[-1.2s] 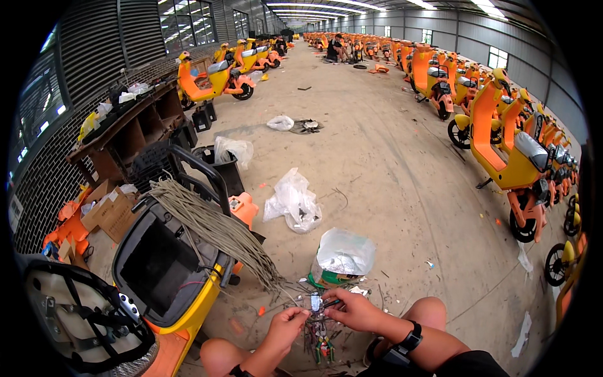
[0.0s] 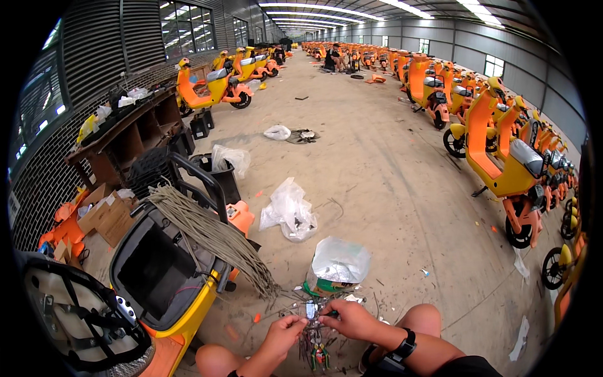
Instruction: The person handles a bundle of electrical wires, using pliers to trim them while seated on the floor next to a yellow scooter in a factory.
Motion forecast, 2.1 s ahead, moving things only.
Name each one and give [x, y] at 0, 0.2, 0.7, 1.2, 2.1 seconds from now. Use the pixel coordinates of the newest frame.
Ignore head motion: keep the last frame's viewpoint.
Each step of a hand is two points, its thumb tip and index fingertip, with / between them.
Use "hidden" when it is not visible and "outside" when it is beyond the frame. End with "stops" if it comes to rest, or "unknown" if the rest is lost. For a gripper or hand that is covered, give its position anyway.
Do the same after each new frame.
right hand: [321, 321]/[327, 317] [323, 315]/[335, 323] [323, 321]/[324, 310] [329, 310]/[339, 316] [324, 311]/[336, 320]

